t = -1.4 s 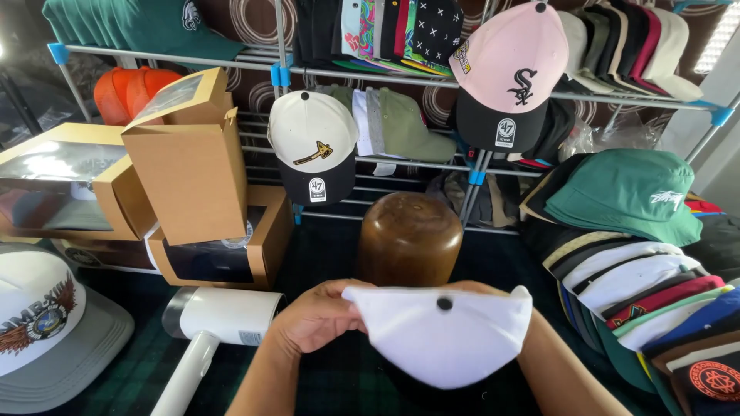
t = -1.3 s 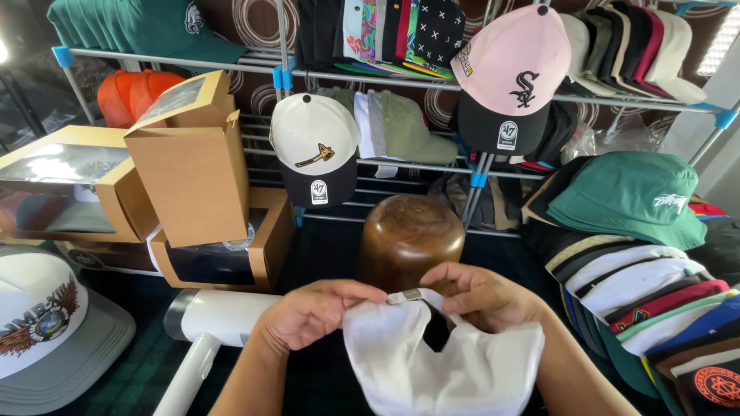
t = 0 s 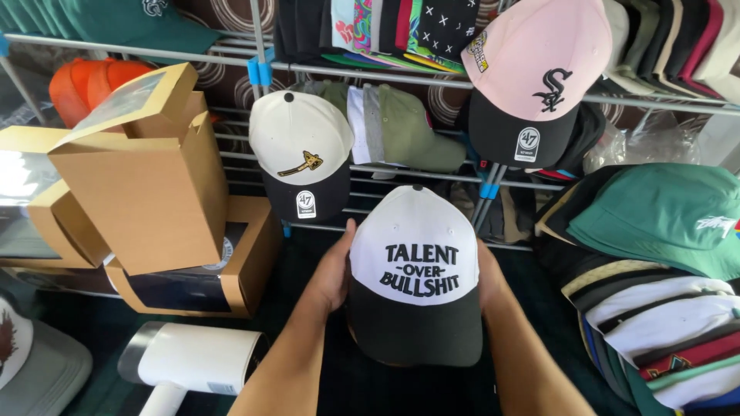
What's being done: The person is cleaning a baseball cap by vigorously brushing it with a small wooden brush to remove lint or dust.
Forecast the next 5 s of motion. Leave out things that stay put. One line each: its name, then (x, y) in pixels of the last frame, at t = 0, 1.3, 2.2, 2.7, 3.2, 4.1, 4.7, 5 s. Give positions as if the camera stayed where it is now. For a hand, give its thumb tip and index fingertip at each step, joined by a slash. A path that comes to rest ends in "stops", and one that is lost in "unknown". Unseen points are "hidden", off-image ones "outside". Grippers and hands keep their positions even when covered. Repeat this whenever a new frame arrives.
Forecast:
white baseball cap with black brim and lettering: (414, 275) outside outside outside outside outside outside outside
left hand: (369, 224)/(379, 230) outside (400, 356)/(405, 327) outside outside outside outside outside
right hand: (442, 242)/(438, 238) outside (501, 326)/(469, 330) (528, 350)/(477, 325) (465, 343)/(446, 362) outside outside outside/(541, 371)

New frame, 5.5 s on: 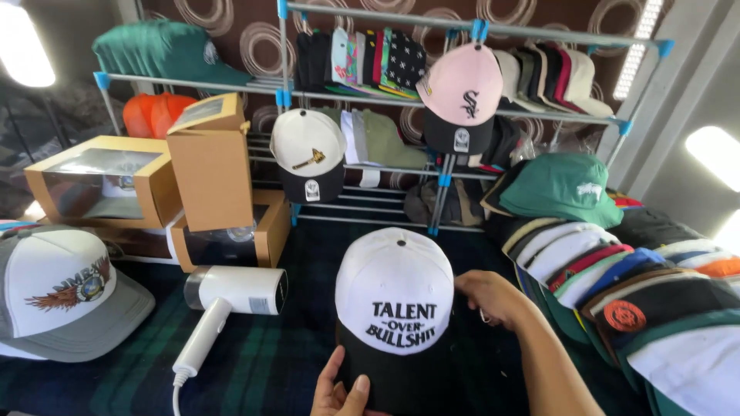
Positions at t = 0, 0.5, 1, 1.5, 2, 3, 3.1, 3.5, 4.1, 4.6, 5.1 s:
white baseball cap with black brim and lettering: (394, 314) (407, 313) (407, 309) (402, 309) (403, 310) (401, 303) (403, 308) (394, 307) (401, 307) (392, 303) (392, 299)
small wooden brush: (465, 289) (464, 275) (486, 293) (458, 246) (476, 280) (464, 285) (454, 235) (435, 209) (464, 199) (451, 220) (354, 224)
left hand: (364, 379)/(339, 350) (395, 256)/(383, 234) (378, 250)/(375, 235) (377, 250)/(372, 239) (378, 251)/(372, 240) (372, 252)/(371, 237) (371, 250)/(370, 236) (348, 274)/(336, 258) (371, 264)/(359, 247) (395, 239)/(399, 231) (341, 239)/(329, 247)
right hand: (459, 288)/(462, 294) (477, 290)/(466, 278) (493, 319)/(484, 307) (470, 249)/(459, 245) (453, 264)/(446, 266) (464, 275)/(456, 284) (478, 256)/(462, 252) (460, 236)/(447, 229) (462, 249)/(458, 242) (410, 292)/(414, 272) (419, 291)/(419, 271)

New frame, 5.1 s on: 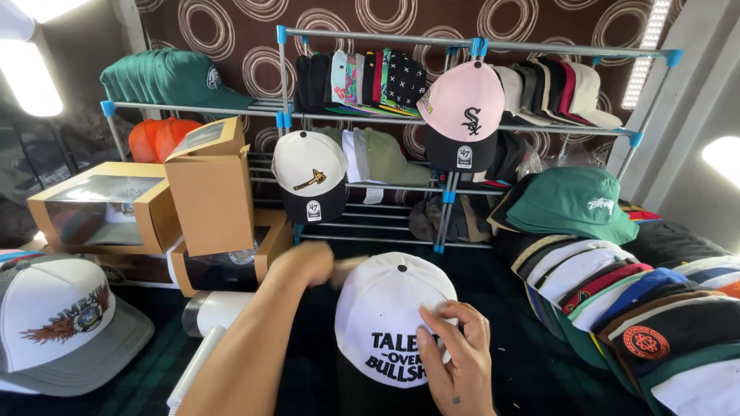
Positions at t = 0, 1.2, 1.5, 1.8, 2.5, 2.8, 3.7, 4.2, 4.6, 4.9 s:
small wooden brush: (345, 269) (333, 271) (334, 276) (376, 268) (332, 305) (331, 310) (318, 341) (336, 276) (404, 280) (318, 314)
left hand: (341, 267)/(329, 276) (298, 316)/(310, 304) (322, 294)/(328, 287) (335, 297)/(337, 276) (335, 345)/(321, 309) (322, 356)/(311, 325) (298, 342)/(311, 356) (321, 303)/(325, 286) (351, 313)/(364, 280) (298, 332)/(307, 334)
right hand: (422, 328)/(422, 306) (422, 316)/(424, 307) (414, 316)/(418, 294) stops

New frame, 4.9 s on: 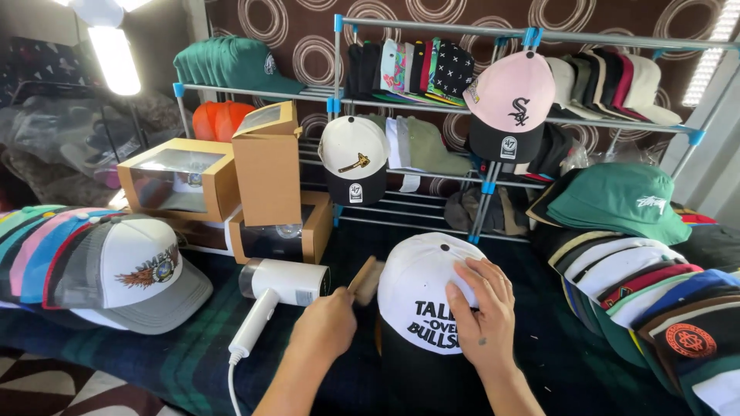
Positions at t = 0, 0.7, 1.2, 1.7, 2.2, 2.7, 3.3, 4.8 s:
white baseball cap with black brim and lettering: (432, 317) (413, 327) (429, 318) (428, 309) (429, 305) (430, 316) (434, 317) (441, 327)
small wooden brush: (362, 283) (397, 256) (367, 262) (368, 275) (419, 243) (433, 235) (435, 248) (508, 322)
left hand: (344, 297)/(351, 301) (366, 290)/(364, 264) (344, 282)/(346, 290) (361, 270)/(354, 282) (438, 275)/(425, 295) (450, 303)/(447, 297) (446, 284)/(428, 275) (429, 279)/(428, 263)
right hand: (454, 289)/(457, 268) (452, 287)/(456, 267) (450, 289)/(454, 267) (449, 288)/(452, 266) (430, 326)/(437, 283) (464, 250)/(451, 237) (486, 250)/(472, 239) (520, 351)/(517, 327)

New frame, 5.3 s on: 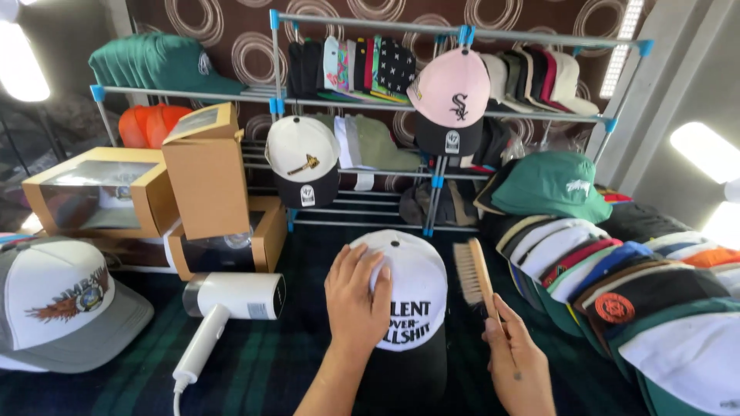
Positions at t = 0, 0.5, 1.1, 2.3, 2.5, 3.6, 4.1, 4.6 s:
small wooden brush: (479, 283) (409, 237) (442, 258) (369, 329) (392, 289) (510, 337) (446, 356) (409, 269)
left hand: (385, 275)/(384, 260) (381, 276)/(380, 260) (384, 277)/(382, 260) (355, 356)/(361, 348) (351, 362)/(361, 363) (366, 374)/(387, 373) (369, 377)/(392, 374) unknown
right hand: (485, 327)/(485, 304) (449, 242)/(437, 227) (456, 263)/(443, 257) (429, 322)/(420, 296) (425, 324)/(411, 289) (529, 382)/(527, 355) (494, 361)/(494, 338) (456, 269)/(447, 248)

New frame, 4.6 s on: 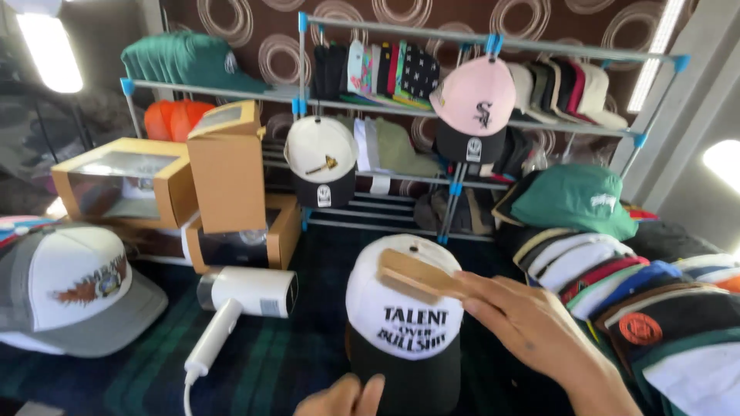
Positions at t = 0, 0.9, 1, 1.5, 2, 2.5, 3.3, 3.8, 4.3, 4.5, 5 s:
white baseball cap with black brim and lettering: (410, 324) (409, 318) (410, 321) (410, 317) (403, 317) (409, 305) (407, 294) (405, 299) (404, 306) stops
small wooden brush: (428, 278) (440, 239) (457, 249) (470, 253) (470, 230) (435, 240) (361, 250) (382, 224) (405, 225) (354, 243) (346, 254)
right hand: (477, 281)/(467, 259) (458, 237)/(453, 251) (467, 248)/(467, 265) (493, 286)/(477, 292) (492, 289)/(499, 266) (403, 321)/(406, 301) (415, 283)/(417, 262) (425, 276)/(425, 262) (426, 273)/(425, 263) (427, 275)/(424, 262) (416, 244)/(415, 238)

